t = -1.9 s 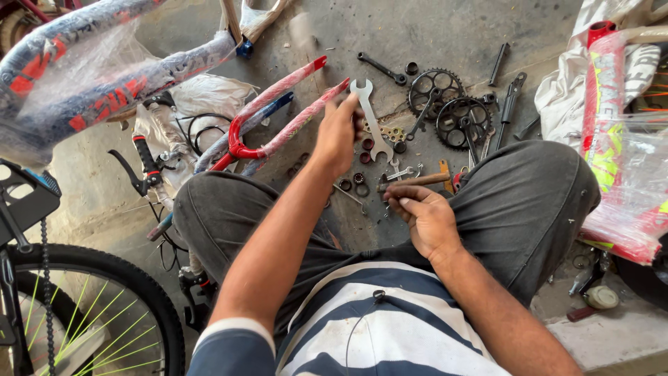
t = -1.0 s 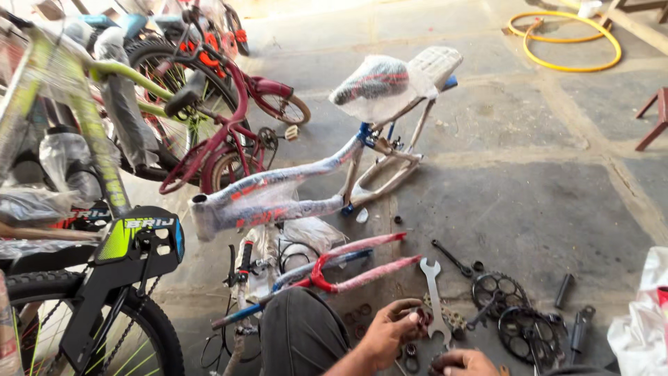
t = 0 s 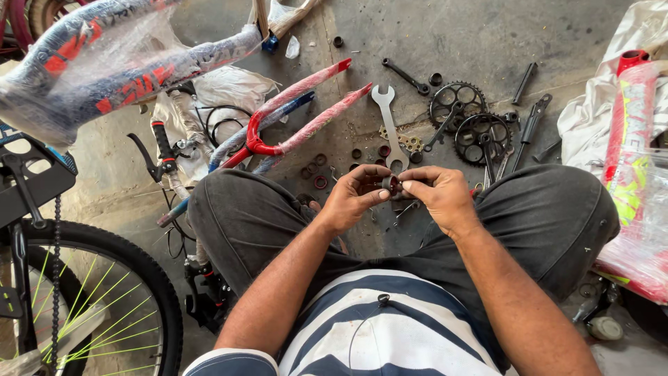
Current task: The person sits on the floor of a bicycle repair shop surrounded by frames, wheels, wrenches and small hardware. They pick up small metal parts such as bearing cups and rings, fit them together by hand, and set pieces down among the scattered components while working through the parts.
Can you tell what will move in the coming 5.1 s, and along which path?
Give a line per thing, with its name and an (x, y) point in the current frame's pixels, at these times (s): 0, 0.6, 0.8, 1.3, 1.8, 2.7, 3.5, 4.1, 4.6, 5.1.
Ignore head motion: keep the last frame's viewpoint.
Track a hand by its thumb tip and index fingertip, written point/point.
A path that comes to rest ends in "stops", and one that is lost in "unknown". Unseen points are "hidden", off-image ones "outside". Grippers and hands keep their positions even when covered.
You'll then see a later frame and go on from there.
metal bearing cup: (392, 185) (392, 188) (392, 191) (392, 192) (389, 193) (389, 193) (390, 158) (378, 170) (374, 160) hidden
left hand: (387, 194)/(389, 173) (386, 197)/(389, 176) (387, 200)/(391, 179) (382, 191)/(388, 177) (380, 191)/(388, 180) (381, 190)/(388, 183) (382, 156)/(386, 152) (381, 186)/(378, 158) (381, 175)/(377, 145) (375, 190)/(385, 178)
right hand: (408, 184)/(402, 177) (402, 189)/(401, 181) (399, 190)/(402, 184) (406, 191)/(400, 184) (399, 193)/(399, 186) (402, 196)/(398, 183) (408, 166)/(392, 151) (415, 192)/(416, 172) (444, 184)/(446, 164) (454, 172)/(457, 158)

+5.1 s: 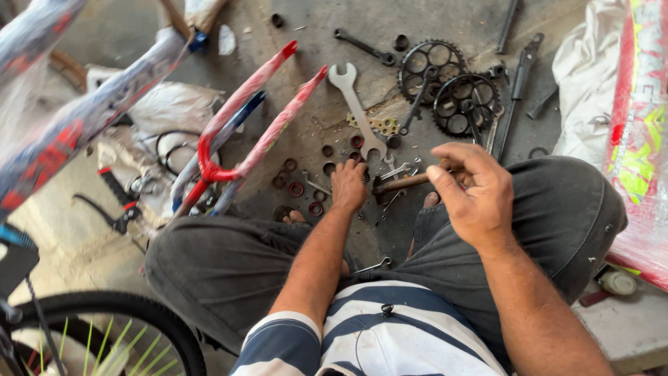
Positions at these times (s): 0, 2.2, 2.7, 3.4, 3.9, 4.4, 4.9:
metal bearing cup: (357, 156) (357, 156) (357, 156) (357, 156) (356, 155) (451, 200) (365, 168)
right hand: (433, 171)/(434, 154) (586, 231)/(587, 230) (564, 244)/(567, 242) (549, 208)/(558, 204) (472, 145)/(474, 133) (470, 124)/(478, 116) (434, 102)/(428, 92)

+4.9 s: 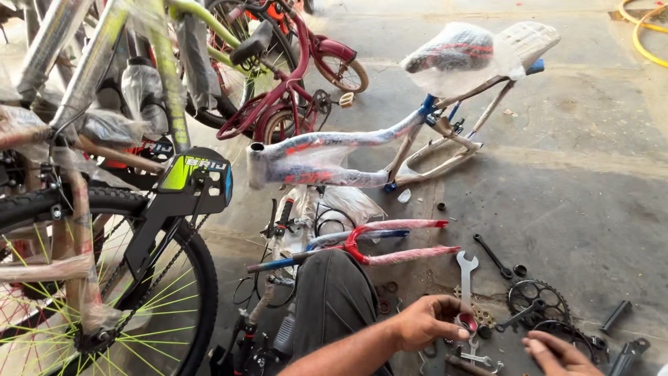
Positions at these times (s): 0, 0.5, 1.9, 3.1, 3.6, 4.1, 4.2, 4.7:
metal bearing cup: (467, 324) (459, 324) (452, 360) (380, 310) (368, 296) (362, 299) (363, 299) (374, 304)
left hand: (463, 335)/(472, 315) (462, 335)/(466, 317) (444, 365)/(453, 351) (374, 304)/(384, 298) (364, 290)/(372, 282) (376, 297)/(376, 288) (376, 297)/(375, 288) (379, 297)/(380, 287)
right hand: (530, 336)/(526, 326) (485, 350)/(479, 341) outside/(464, 361) outside outside outside outside outside

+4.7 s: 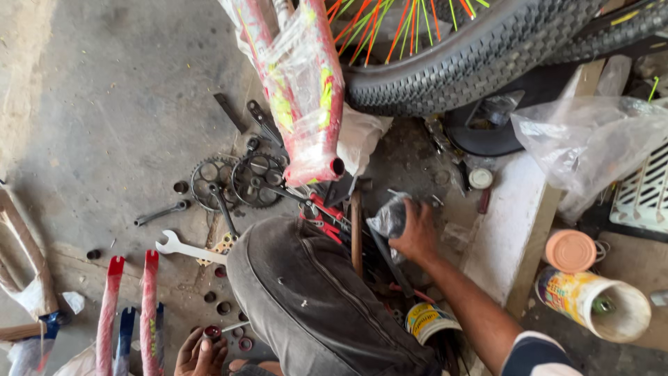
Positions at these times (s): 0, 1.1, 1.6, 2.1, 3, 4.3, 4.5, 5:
metal bearing cup: (212, 333) (220, 342) (303, 310) (310, 313) (213, 326) stops
clear plastic bag of dark parts: (388, 220) (404, 249) stops
left hand: (203, 332)/(196, 320) (221, 357)/(218, 325) (304, 328)/(300, 288) (306, 332)/(304, 296) (202, 334)/(201, 314) (205, 328)/(202, 311) (207, 327)/(201, 309) (210, 310)/(220, 292)
right hand: (390, 238)/(406, 194) (408, 185)/(409, 177) (315, 304)/(310, 300) (319, 300)/(315, 294) (439, 168)/(438, 154) (401, 137)/(402, 118) (401, 134)/(400, 111) (416, 138)/(417, 132)

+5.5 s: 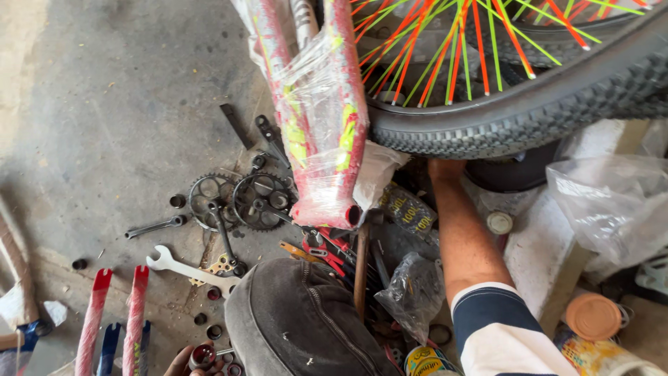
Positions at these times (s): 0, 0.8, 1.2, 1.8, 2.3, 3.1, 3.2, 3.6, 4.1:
metal bearing cup: (202, 356) (217, 369) outside outside outside outside (231, 370) (235, 358) (245, 340)
left hand: (202, 345)/(191, 317) outside/(201, 362) outside outside/(198, 370) outside/(196, 373) outside/(222, 354) outside/(217, 350) (232, 374)/(227, 338) (248, 356)/(236, 325)
right hand: (432, 132)/(439, 120) (424, 176)/(431, 173) (425, 169)/(437, 153) (404, 168)/(401, 159) (410, 170)/(409, 167) (435, 228)/(428, 221) (437, 224)/(426, 212) (256, 337)/(249, 331) (267, 313)/(259, 309)

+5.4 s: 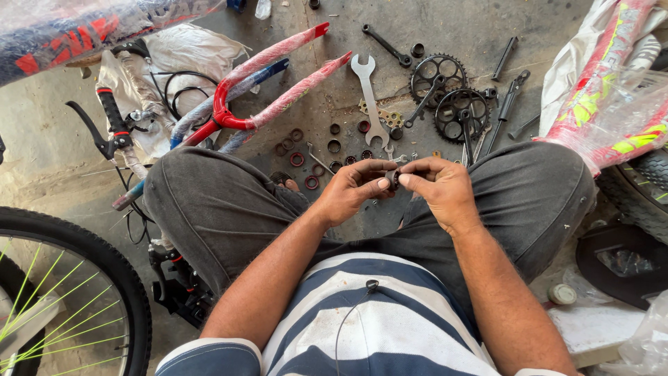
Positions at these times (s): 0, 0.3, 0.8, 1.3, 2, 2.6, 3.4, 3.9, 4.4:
metal bearing cup: (394, 179) (393, 181) (391, 179) (379, 185) (303, 164) (303, 167) (305, 168) (308, 168) (311, 170)
small packet with yellow print: hidden hidden hidden hidden (499, 223) (452, 223) (446, 236) stops
left hand: (387, 181)/(395, 166) (383, 181)/(395, 166) (383, 183)/(391, 168) (368, 186)/(376, 175) (294, 166)/(300, 151) (298, 168)/(302, 154) (300, 169)/(303, 156) (301, 170)/(305, 156) (305, 173)/(307, 160)
right hand: (403, 180)/(402, 172) (400, 179)/(401, 171) (407, 180)/(400, 170) (385, 183)/(390, 177) (495, 232)/(514, 231) (447, 238)/(452, 237) (460, 240)/(477, 234) (487, 247)/(491, 243) (471, 244)/(470, 227)

